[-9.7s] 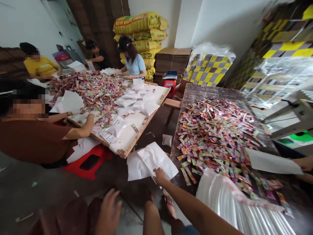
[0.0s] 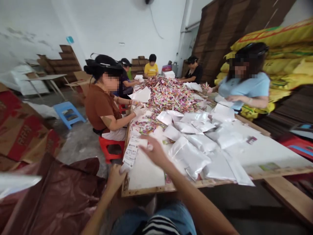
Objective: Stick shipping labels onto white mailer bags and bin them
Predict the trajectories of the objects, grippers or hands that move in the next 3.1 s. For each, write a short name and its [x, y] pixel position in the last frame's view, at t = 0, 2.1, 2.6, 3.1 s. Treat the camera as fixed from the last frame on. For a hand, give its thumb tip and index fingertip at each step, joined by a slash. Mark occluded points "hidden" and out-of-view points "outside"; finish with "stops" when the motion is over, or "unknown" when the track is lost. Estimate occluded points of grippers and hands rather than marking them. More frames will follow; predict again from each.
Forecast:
strip of shipping labels: [131, 153] [129, 149] [136, 159] hidden
white mailer bag: [189, 157] [153, 179] [153, 174] [157, 162]
left hand: [125, 169]/[123, 171] [128, 161]/[129, 162] [135, 181]/[139, 178] unknown
right hand: [143, 145]/[143, 138] [163, 169]/[168, 166] [141, 158]/[142, 147] [153, 173]/[152, 177]

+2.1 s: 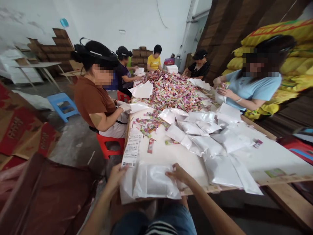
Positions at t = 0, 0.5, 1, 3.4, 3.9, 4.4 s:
strip of shipping labels: [131, 151] [141, 166] hidden [127, 171] [136, 166] [134, 177]
white mailer bag: [156, 181] [159, 183] [166, 173] [165, 179] stops
white mailer bag: hidden hidden hidden [217, 147] [205, 145] [173, 179]
left hand: [130, 165]/[130, 165] [139, 191]/[144, 188] unknown
right hand: [167, 173]/[172, 169] [147, 167]/[148, 153] [164, 190]/[162, 193] [196, 157]/[198, 158] [214, 146]/[210, 140] [155, 158]/[151, 151]

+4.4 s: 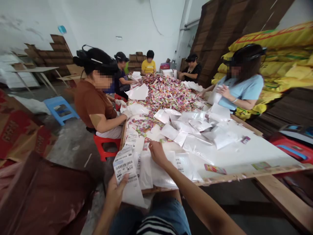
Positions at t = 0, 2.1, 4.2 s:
strip of shipping labels: [126, 170] hidden [122, 175]
white mailer bag: [162, 170] [179, 161] [179, 161]
white mailer bag: hidden [188, 132] [176, 175]
right hand: [146, 152]/[143, 146] [197, 148]/[195, 135] [162, 175]/[166, 158]

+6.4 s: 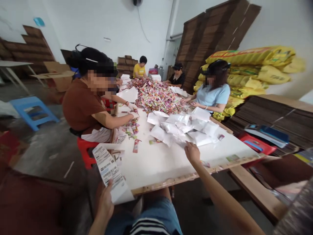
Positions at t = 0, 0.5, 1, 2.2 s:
strip of shipping labels: [112, 172] [125, 168] [100, 174] [116, 174]
white mailer bag: [182, 145] [139, 170] stops
left hand: [114, 180]/[116, 175] [132, 185]/[131, 179] [104, 177]/[105, 173] [116, 176]/[117, 172]
right hand: [186, 148]/[183, 142] [138, 177]/[134, 166] [156, 146]/[156, 148] [157, 148]/[154, 151]

